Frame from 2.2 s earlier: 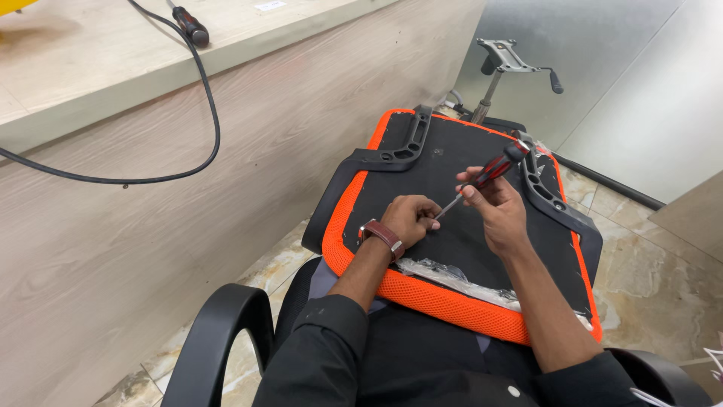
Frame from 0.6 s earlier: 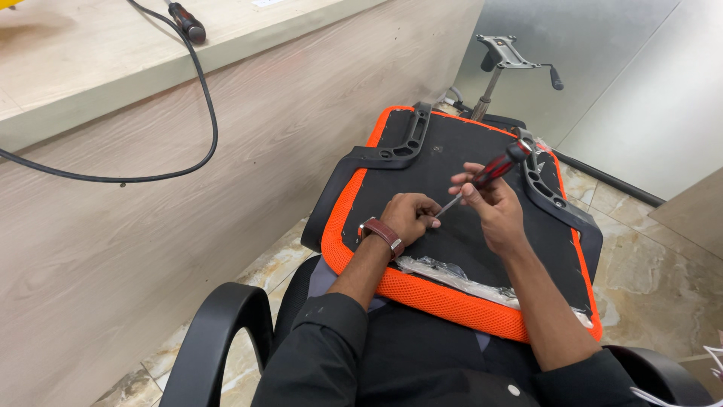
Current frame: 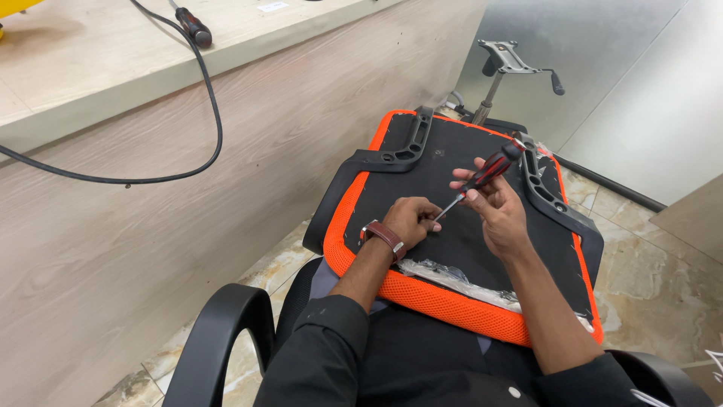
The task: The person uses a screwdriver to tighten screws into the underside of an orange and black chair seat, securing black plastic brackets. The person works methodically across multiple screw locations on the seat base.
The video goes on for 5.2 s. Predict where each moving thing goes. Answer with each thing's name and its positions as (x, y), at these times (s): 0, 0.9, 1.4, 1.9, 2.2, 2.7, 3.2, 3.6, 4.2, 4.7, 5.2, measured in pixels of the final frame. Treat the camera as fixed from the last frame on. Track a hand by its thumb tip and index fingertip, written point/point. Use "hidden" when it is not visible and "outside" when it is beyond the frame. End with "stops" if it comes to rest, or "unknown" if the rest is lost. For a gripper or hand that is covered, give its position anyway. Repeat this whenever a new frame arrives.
right hand: (470, 194)/(475, 164) (468, 191)/(472, 168) (468, 194)/(470, 169) (468, 193)/(468, 169) (458, 191)/(464, 178) (456, 190)/(462, 178) (455, 195)/(462, 181) (458, 196)/(464, 177) (453, 198)/(459, 178) stops

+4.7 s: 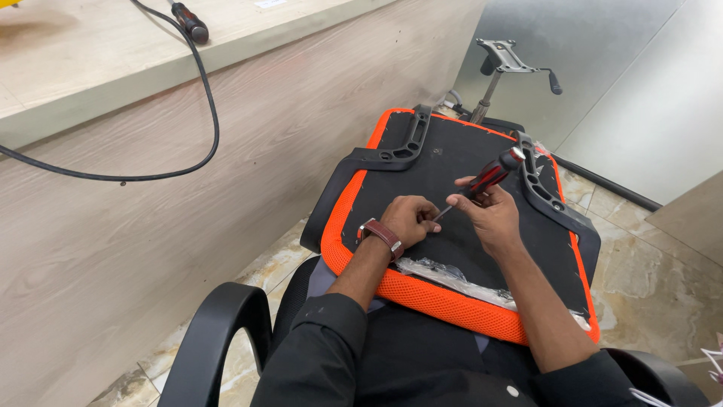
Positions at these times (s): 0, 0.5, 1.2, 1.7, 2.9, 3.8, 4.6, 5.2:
right hand: (449, 198)/(457, 181) (450, 197)/(457, 183) (466, 194)/(466, 170) (465, 195)/(469, 170) (453, 194)/(459, 179) (449, 201)/(455, 184) (463, 191)/(462, 170) (463, 193)/(462, 173)

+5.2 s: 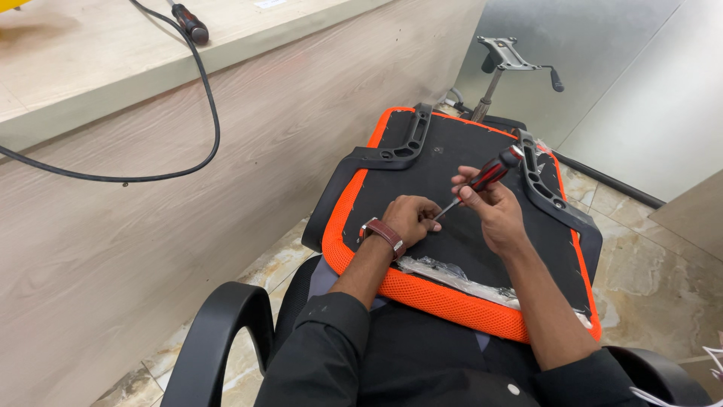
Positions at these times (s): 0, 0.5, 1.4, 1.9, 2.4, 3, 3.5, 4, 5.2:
red and black screwdriver: (480, 181) (473, 174) (477, 178) (468, 174) (457, 174) (461, 169) (470, 174) stops
right hand: (464, 192)/(463, 171) (452, 186)/(453, 171) (469, 194)/(462, 171) (446, 196)/(451, 180) (447, 194)/(449, 173) (448, 186)/(453, 163) (463, 187)/(458, 165) (455, 188)/(454, 169) (454, 188)/(452, 170)

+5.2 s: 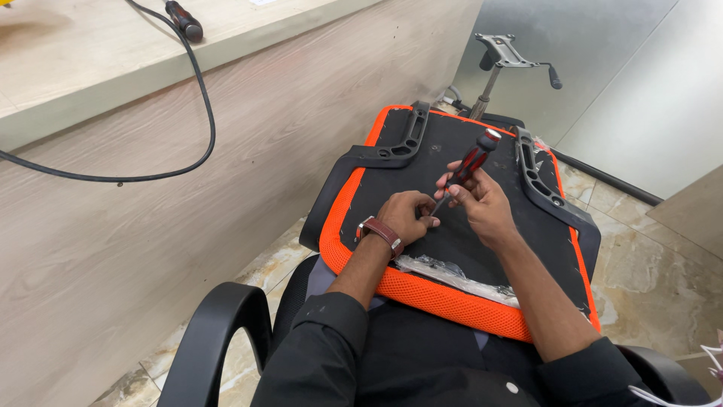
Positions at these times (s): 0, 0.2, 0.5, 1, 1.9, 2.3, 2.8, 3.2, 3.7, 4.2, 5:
red and black screwdriver: (464, 171) (461, 172) (469, 173) (463, 170) (462, 172) (455, 171) (449, 167) (467, 176) (455, 169) (458, 167) (467, 172)
right hand: (451, 187)/(449, 169) (445, 189)/(445, 171) (446, 190)/(449, 173) (449, 169)/(448, 167) (435, 188)/(445, 159) (441, 187)/(441, 166) (436, 189)/(442, 164) (449, 175)/(443, 167) (432, 152)/(438, 165) (431, 158)/(437, 168) (449, 155)/(441, 147)

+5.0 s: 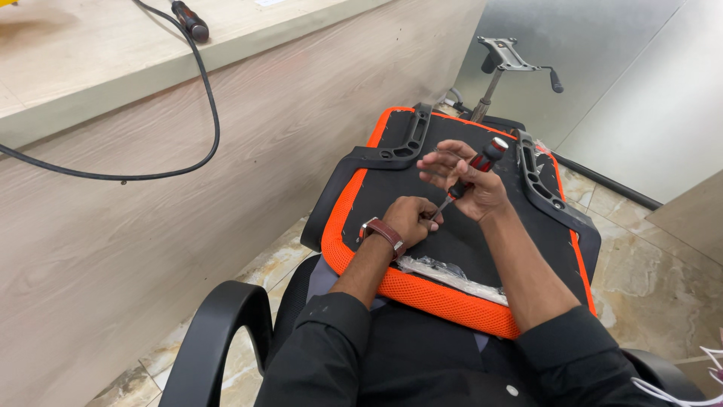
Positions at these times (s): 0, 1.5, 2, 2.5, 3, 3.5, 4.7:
red and black screwdriver: (471, 175) (450, 157) (478, 139) (468, 126) (458, 121) (459, 117) (454, 114)
left hand: (436, 228)/(439, 222) (440, 227)/(432, 223) (414, 168)/(418, 162) (423, 171)/(425, 167) (426, 167)/(426, 166) (427, 164)/(427, 160) (430, 160)/(430, 159)
right hand: (453, 157)/(446, 150) (440, 166)/(437, 160) (470, 133)/(475, 130) (456, 124)/(461, 121) (440, 118)/(449, 119) (445, 100)/(450, 108) (442, 129)/(447, 114)

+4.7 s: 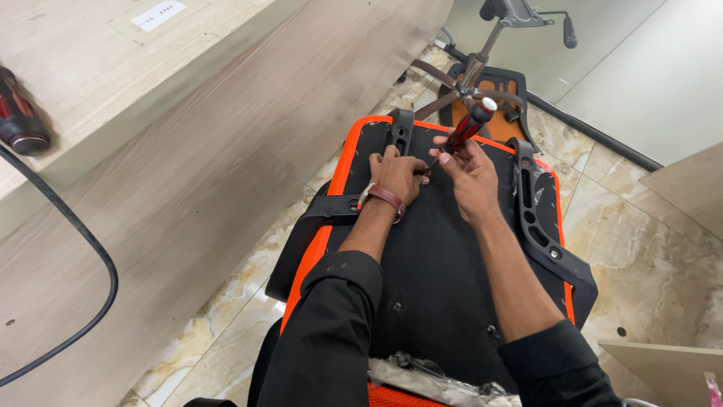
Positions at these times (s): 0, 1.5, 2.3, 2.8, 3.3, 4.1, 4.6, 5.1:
red and black screwdriver: (459, 136) (475, 147) (486, 152) (484, 147) (487, 150) (488, 154) (491, 156) (483, 151)
left hand: (426, 178)/(426, 176) (435, 191)/(438, 187) (436, 187)/(441, 182) (441, 184)/(440, 182) (429, 184)/(439, 182) (435, 185)/(437, 182) stops
right hand: (442, 157)/(448, 132) (458, 164)/(463, 146) (470, 164)/(476, 144) (466, 161)/(476, 141) (468, 163)/(483, 140) (462, 163)/(478, 145) (466, 164)/(485, 144) (458, 163)/(471, 145)

